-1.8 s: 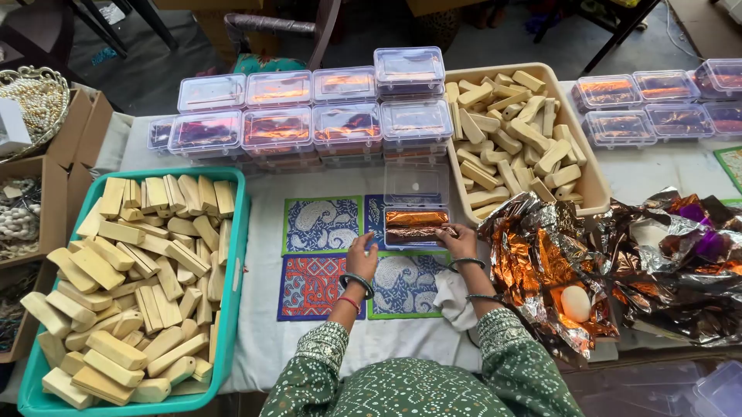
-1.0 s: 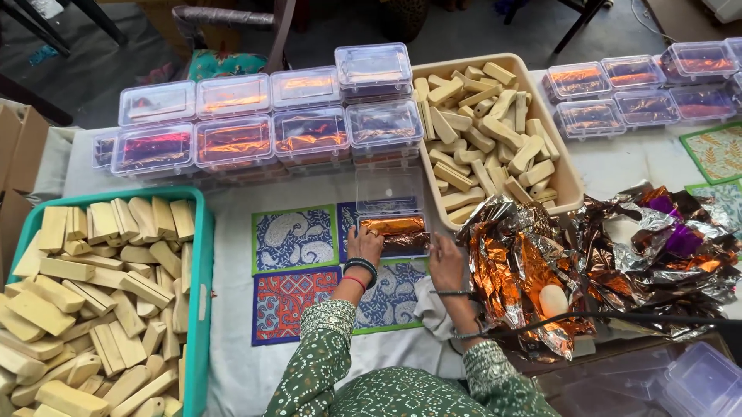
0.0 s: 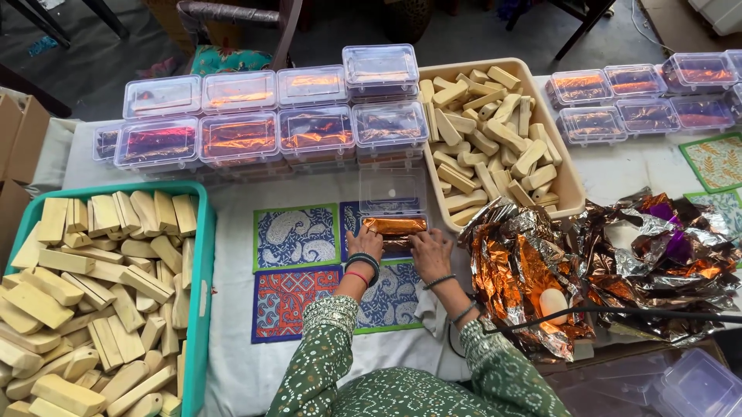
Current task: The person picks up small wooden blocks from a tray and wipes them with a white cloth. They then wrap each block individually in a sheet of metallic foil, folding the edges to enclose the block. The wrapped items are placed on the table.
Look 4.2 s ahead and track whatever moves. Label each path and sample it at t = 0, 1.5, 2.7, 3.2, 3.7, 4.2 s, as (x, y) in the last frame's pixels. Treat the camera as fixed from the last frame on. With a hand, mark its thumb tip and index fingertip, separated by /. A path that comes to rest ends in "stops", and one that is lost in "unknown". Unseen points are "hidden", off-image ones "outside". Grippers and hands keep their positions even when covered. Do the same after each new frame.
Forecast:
clear plastic box with hinged lid: (393, 231) (393, 224) (365, 244) (369, 247) stops
copper foil wrapping: (394, 231) (393, 226) (365, 248) (369, 247) (370, 245) (371, 240)
left hand: (381, 250)/(378, 241) (367, 238)/(355, 222) (323, 259)/(333, 258) (341, 267)/(336, 260) (357, 279)/(346, 257) (361, 282)/(348, 253)
right hand: (413, 250)/(410, 236) (419, 235)/(430, 217) (402, 217)/(397, 224) (397, 253)/(405, 233) (404, 244)/(404, 235) (401, 243)/(400, 236)

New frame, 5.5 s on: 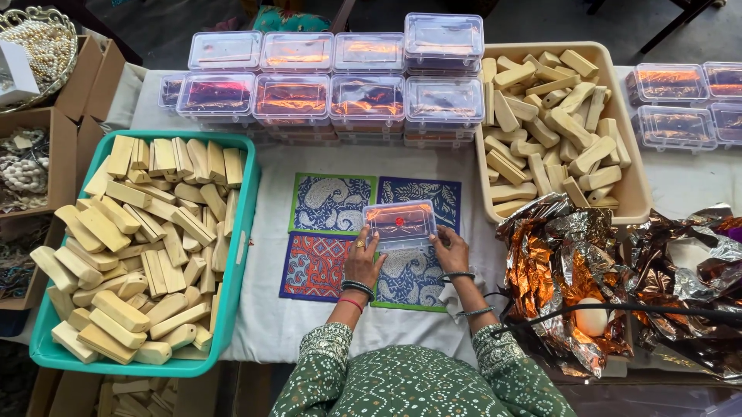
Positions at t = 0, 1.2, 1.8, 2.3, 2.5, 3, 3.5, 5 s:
clear plastic box with hinged lid: (400, 225) (398, 226) (398, 226) (401, 230) (399, 227) (389, 233) (390, 218) (354, 29)
copper foil wrapping: (400, 222) (398, 223) (398, 223) (401, 226) (399, 224) (388, 230) (389, 214) (354, 27)
left hand: (386, 258)/(378, 233) (388, 257)/(377, 233) (388, 257)/(377, 234) (384, 261)/(378, 237) (374, 242)/(367, 242) (365, 241)/(357, 236) (344, 241)/(349, 240) (325, 41)/(329, 47)
right hand: (431, 235)/(437, 224) (433, 237)/(442, 224) (432, 237)/(437, 227) (433, 237)/(438, 228) (432, 234)/(436, 225) (421, 238)/(423, 231) (429, 221)/(429, 219) (421, 236)/(435, 228)

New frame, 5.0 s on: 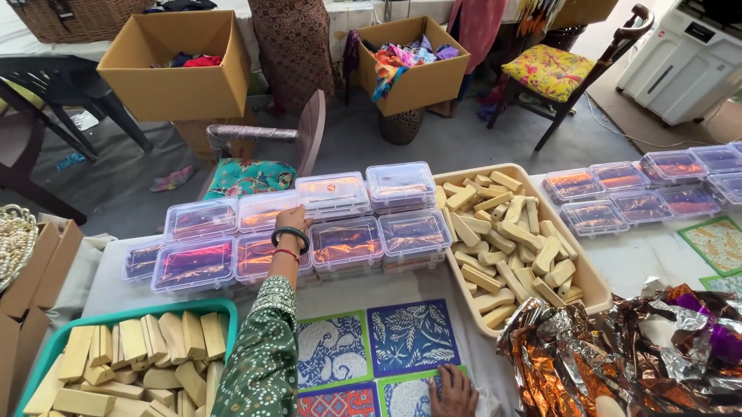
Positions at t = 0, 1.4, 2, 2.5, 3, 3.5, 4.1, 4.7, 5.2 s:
left hand: (303, 203)/(306, 207) outside outside outside outside outside outside outside outside
right hand: (432, 381)/(442, 366) outside outside unknown

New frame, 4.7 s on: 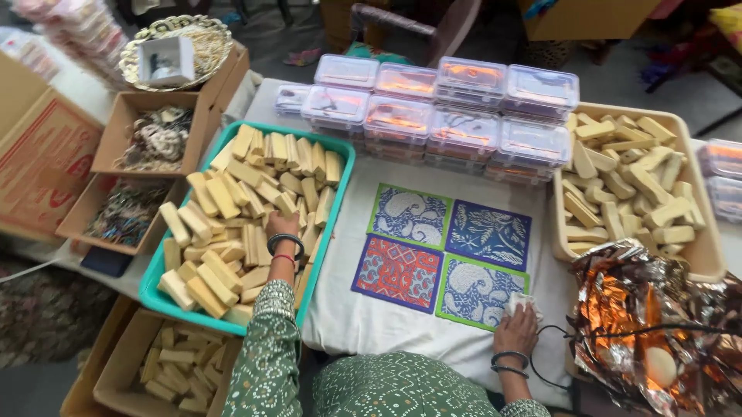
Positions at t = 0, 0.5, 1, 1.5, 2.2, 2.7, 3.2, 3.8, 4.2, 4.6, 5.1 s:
white cloth: (521, 305) (519, 303) (521, 295) (436, 254) (444, 243) (457, 240) (452, 251) (450, 245) (457, 256) (454, 249) (444, 257)
small wooden block: hidden (283, 206) (397, 241) (449, 243) (441, 249) (443, 246) (443, 253) (442, 236) (442, 247) (436, 242) (435, 242)
left hand: (298, 212)/(280, 212) (297, 206)/(273, 208) (387, 228)/(402, 231) (430, 242)/(449, 242) (427, 236)/(453, 242) (436, 237)/(446, 244) (435, 243)/(448, 251) (434, 232)/(452, 232) (435, 236)/(444, 233) (439, 238)/(442, 234) (429, 238)/(428, 223)
right hand: (506, 315)/(519, 302) (512, 314)/(521, 302) (520, 296)/(526, 294) (443, 268)/(442, 249) (446, 252)/(452, 238) (459, 247)/(458, 238) (451, 270)/(455, 249) (448, 257)/(453, 246) (453, 262)/(454, 255) (452, 260)/(456, 252) (449, 269)/(450, 245)

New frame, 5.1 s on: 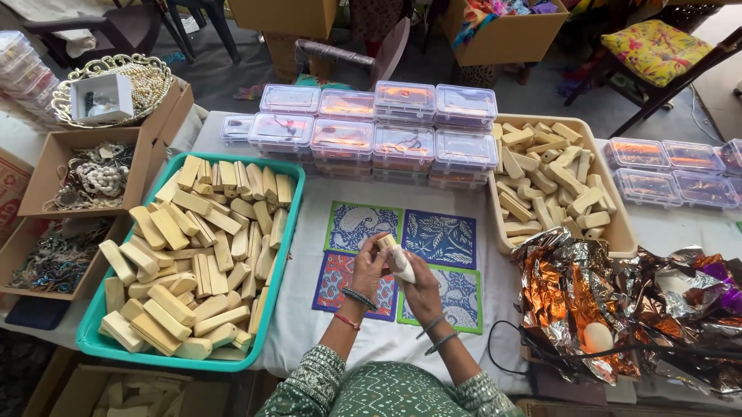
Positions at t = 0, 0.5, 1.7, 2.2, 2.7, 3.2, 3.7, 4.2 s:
white cloth: (402, 265) (413, 264) (438, 234) (403, 248) (382, 295) (422, 246) (394, 280) (411, 235)
small wooden block: (392, 251) (386, 257) (406, 258) (393, 268) (393, 258) (402, 264) (385, 259) (396, 279)
left hand: (385, 248)/(384, 235) (376, 246)/(372, 236) (397, 267)/(404, 259) (384, 257)/(399, 268) (376, 256)/(394, 264) (408, 273)/(403, 259) (364, 251)/(391, 248) (387, 256)/(403, 267)
right hand: (406, 274)/(404, 251) (409, 273)/(407, 260) (437, 248)/(436, 235) (411, 265)/(406, 242) (398, 305)/(385, 286) (416, 263)/(420, 236) (395, 294)/(393, 269) (413, 240)/(408, 235)

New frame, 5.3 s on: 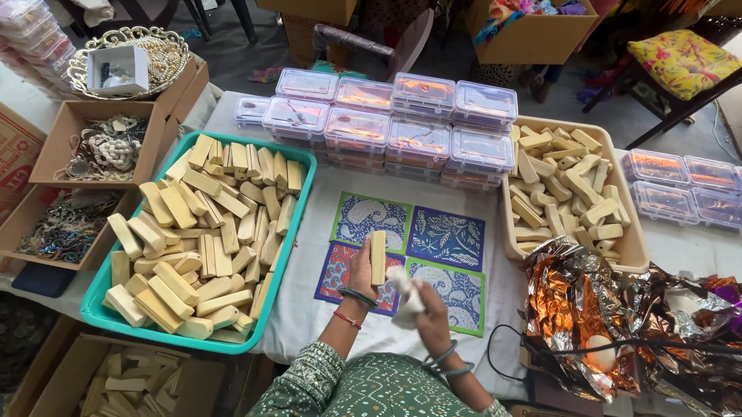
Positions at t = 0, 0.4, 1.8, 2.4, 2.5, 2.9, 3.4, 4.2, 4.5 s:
white cloth: (405, 297) (404, 260) (410, 255) (423, 275) (385, 254) (381, 237) (426, 236) (443, 298) (444, 306)
small wooden block: (378, 257) (400, 248) (400, 273) (385, 248) (387, 229) (391, 233) (398, 239) (363, 234) (357, 240)
left hand: (364, 239)/(380, 243) (385, 243)/(403, 245) (393, 253)/(400, 242) (375, 236)/(380, 220) (376, 228)/(384, 211) (377, 231)/(377, 213) (393, 244)/(388, 222) (364, 242)/(371, 222) (360, 247)/(355, 222)
right hand: (416, 305)/(405, 283) (398, 269)/(403, 245) (416, 271)/(408, 244) (420, 285)/(418, 265) (389, 272)/(385, 246) (380, 258)/(386, 225) (421, 236)/(425, 238) (441, 298)/(445, 294) (445, 305)/(452, 304)

